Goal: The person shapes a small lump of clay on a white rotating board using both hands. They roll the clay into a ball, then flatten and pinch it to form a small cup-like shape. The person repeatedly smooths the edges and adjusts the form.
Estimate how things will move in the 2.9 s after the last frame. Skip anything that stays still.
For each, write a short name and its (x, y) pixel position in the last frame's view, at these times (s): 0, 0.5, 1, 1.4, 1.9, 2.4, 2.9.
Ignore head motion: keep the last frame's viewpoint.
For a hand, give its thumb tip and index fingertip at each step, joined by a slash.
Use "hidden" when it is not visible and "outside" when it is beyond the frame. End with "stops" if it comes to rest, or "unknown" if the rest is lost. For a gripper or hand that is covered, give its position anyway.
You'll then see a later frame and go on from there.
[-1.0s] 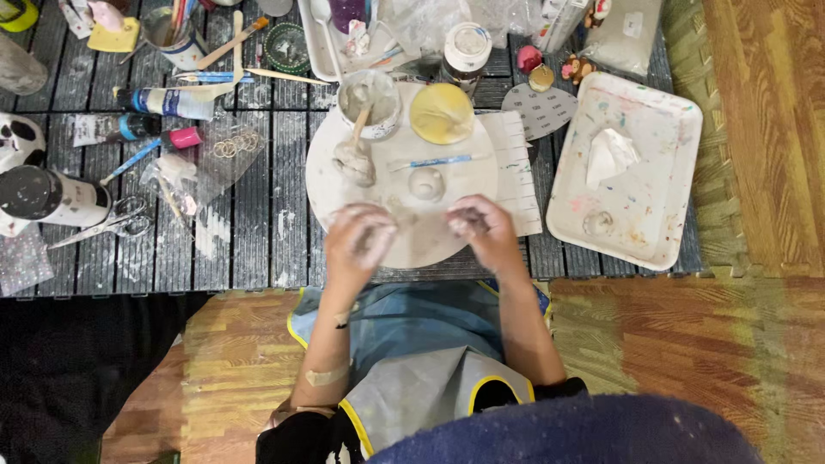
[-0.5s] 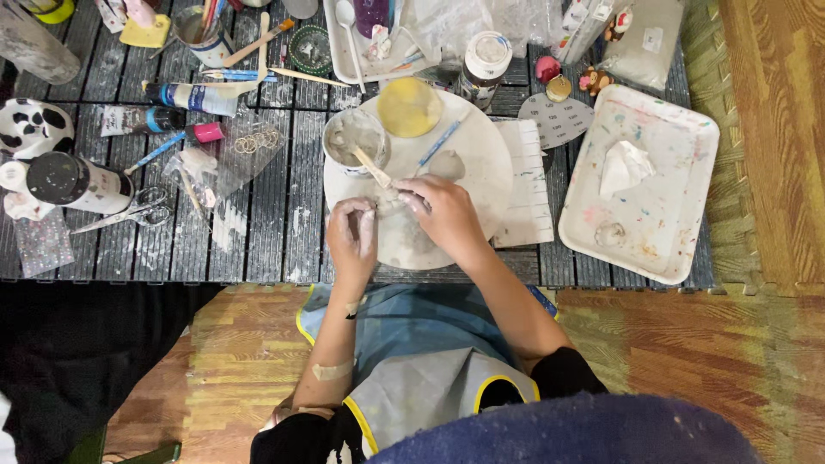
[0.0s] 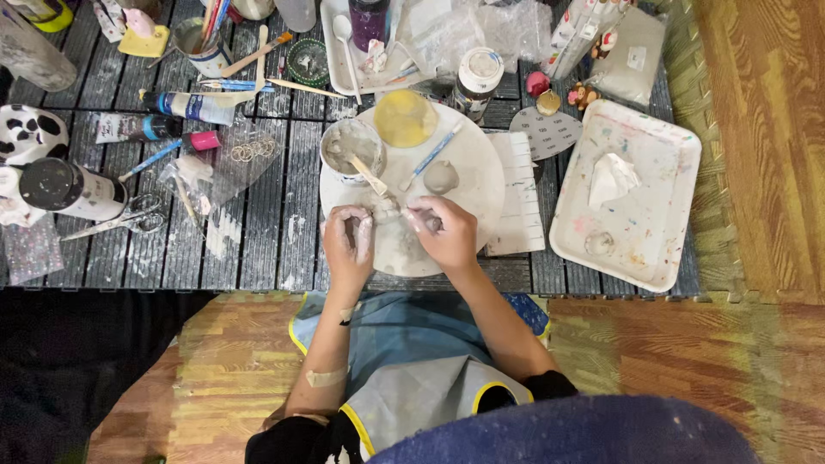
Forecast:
small piece of clay: (392, 213) (402, 219) (400, 219) (396, 225) (398, 214) (394, 213) (387, 229)
left hand: (370, 218)/(362, 215) (400, 229)/(397, 219) (399, 231)/(395, 218) (393, 234)/(390, 221) (389, 231)/(387, 221) (386, 230)/(378, 223) (392, 235)/(385, 227)
right hand: (408, 212)/(414, 201) (415, 224)/(413, 213) (410, 225)/(411, 216) (403, 230)/(404, 218) (411, 216)/(414, 198) (401, 224)/(406, 201) (402, 240)/(395, 224)

